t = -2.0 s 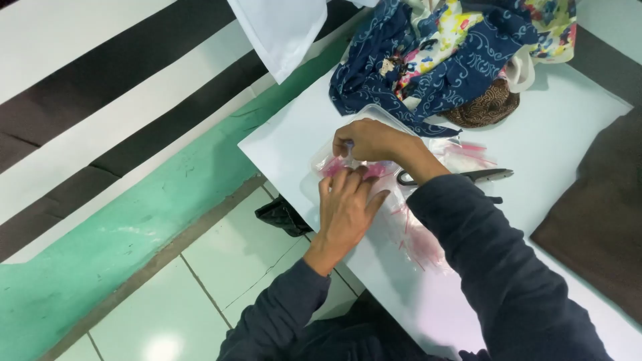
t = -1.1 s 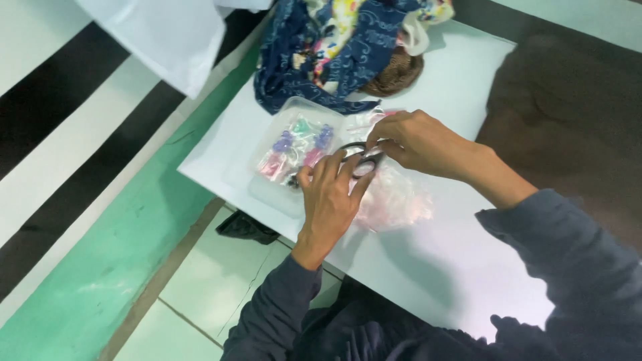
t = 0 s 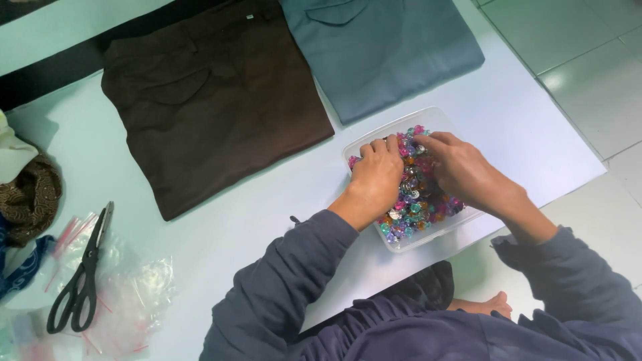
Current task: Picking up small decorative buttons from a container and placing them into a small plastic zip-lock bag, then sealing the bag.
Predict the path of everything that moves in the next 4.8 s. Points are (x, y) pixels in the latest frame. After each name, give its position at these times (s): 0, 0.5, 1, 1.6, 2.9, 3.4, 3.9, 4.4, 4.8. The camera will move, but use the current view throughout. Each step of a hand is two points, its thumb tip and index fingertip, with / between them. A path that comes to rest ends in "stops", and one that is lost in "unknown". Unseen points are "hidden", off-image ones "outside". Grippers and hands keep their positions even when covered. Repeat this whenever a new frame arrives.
orange button: hidden hidden hidden hidden (376, 185) (287, 236) (284, 233) stops
left hand: (385, 176)/(387, 152) (375, 190)/(384, 162) (394, 196)/(402, 152) (396, 167)/(418, 165) (369, 192)/(372, 187) (282, 244)/(283, 233) (288, 235)/(287, 220) (386, 182)/(397, 179) (408, 181)/(409, 188)
right hand: (441, 163)/(418, 138) (459, 179)/(431, 154) (443, 170)/(420, 149) (447, 178)/(433, 170) (382, 191)/(378, 183) (293, 241)/(283, 234) (304, 239)/(296, 236) (425, 186)/(414, 179) (431, 191)/(426, 187)

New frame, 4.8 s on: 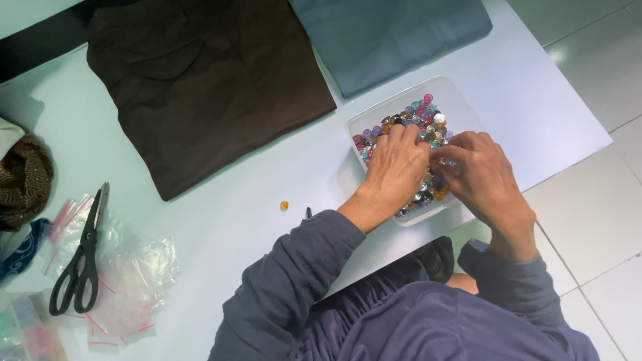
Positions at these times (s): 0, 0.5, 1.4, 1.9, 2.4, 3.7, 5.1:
left hand: (414, 154)/(415, 162) (411, 161)/(413, 156) (281, 215)/(288, 203) (361, 195)/(361, 182) (385, 182)/(388, 181) (280, 222)/(289, 206) (407, 137)/(418, 124)
right hand: (437, 164)/(433, 160) (427, 162)/(429, 154) (304, 203)/(299, 196) (389, 201)/(383, 187) (407, 182)/(406, 178) (302, 209)/(297, 203) (426, 152)/(432, 129)

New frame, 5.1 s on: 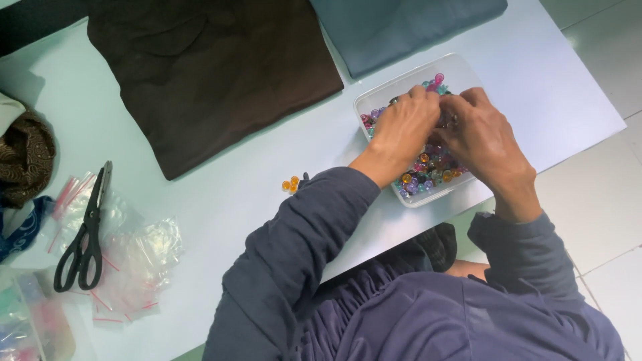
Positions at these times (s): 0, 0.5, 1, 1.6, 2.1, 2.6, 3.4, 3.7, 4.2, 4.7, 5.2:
orange button: hidden hidden hidden hidden hidden hidden (398, 140) (323, 175) (299, 182) stops
left hand: (413, 121)/(424, 108) (410, 160)/(417, 161) (395, 148)/(399, 148) (289, 202)/(294, 186) (299, 193)/(303, 180) (411, 173)/(413, 178) (379, 143)/(393, 144) (303, 176)/(322, 176) (290, 200)/(288, 171) (353, 161)/(356, 143) (399, 152)/(394, 141)
right hand: (433, 135)/(440, 112) (436, 159)/(440, 161) (416, 155)/(419, 147) (314, 191)/(310, 186) (316, 194)/(312, 186) (422, 178)/(435, 182) (398, 147)/(399, 139) (330, 183)/(321, 178) (307, 188)/(294, 174) (385, 162)/(376, 148) (416, 177)/(415, 139)

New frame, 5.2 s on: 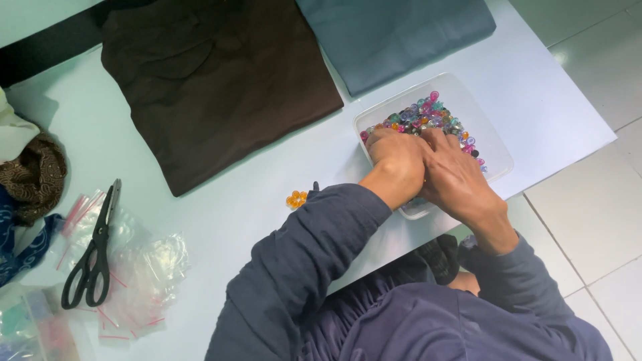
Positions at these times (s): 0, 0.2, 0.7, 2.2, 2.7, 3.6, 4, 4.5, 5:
orange button: hidden hidden hidden (350, 179) (304, 198) (309, 205) stops
left hand: (398, 166)/(393, 155) (405, 159)/(403, 137) (451, 149)/(457, 122) (343, 184)/(342, 180) (301, 213)/(289, 185) (281, 199)/(277, 177) (373, 156)/(389, 140) (401, 165)/(408, 168) (399, 159)/(404, 156)
right hand: (415, 190)/(413, 153) (421, 169)/(418, 141) (471, 151)/(463, 129) (355, 180)/(355, 175) (314, 202)/(313, 198) (344, 204)/(338, 200) (422, 172)/(414, 164) (435, 172)/(429, 174) (431, 175)/(423, 163)

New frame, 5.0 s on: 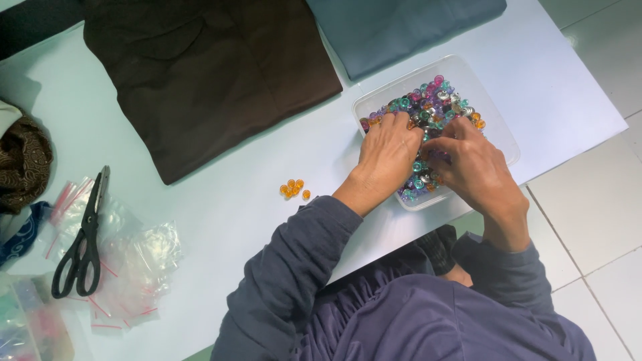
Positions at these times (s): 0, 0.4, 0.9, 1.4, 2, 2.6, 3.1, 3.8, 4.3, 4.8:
orange button: hidden hidden (341, 170) (297, 188) (302, 180) stops
orange button: hidden hidden hidden hidden hidden hidden (335, 175) (324, 183) (317, 187) (317, 187)
left hand: (402, 148)/(408, 145) (404, 154)/(407, 153) (318, 178)/(331, 173) (299, 203)/(290, 187) (390, 150)/(395, 154) (397, 152)/(397, 152) (315, 186)/(329, 177) (323, 177)/(327, 167) (410, 145)/(391, 157) (399, 143)/(385, 159)
right hand: (436, 166)/(428, 152) (427, 155)/(428, 148) (342, 174)/(341, 165) (307, 190)/(301, 184) (415, 153)/(414, 144) (414, 148)/(415, 141) (340, 181)/(335, 170) (344, 186)/(339, 179) (412, 160)/(415, 155) (397, 149)/(402, 143)

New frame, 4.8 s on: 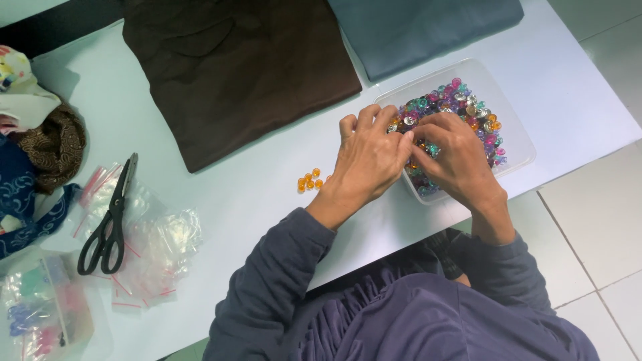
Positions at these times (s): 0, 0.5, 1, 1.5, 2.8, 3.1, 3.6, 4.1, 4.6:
left hand: (410, 135)/(395, 153) (311, 184)/(322, 173) (342, 163)/(349, 155) (414, 168)/(402, 172) (322, 204)/(309, 161) (325, 194)/(315, 170) (317, 195)/(305, 172) (317, 193)/(308, 176) (231, 228)/(226, 216)
right hand: (407, 143)/(412, 139) (333, 175)/(330, 169) (375, 165)/(373, 161) (426, 167)/(426, 163) (328, 187)/(322, 177) (325, 189)/(320, 173) (326, 188)/(324, 163) (323, 187)/(321, 166) (254, 217)/(237, 204)

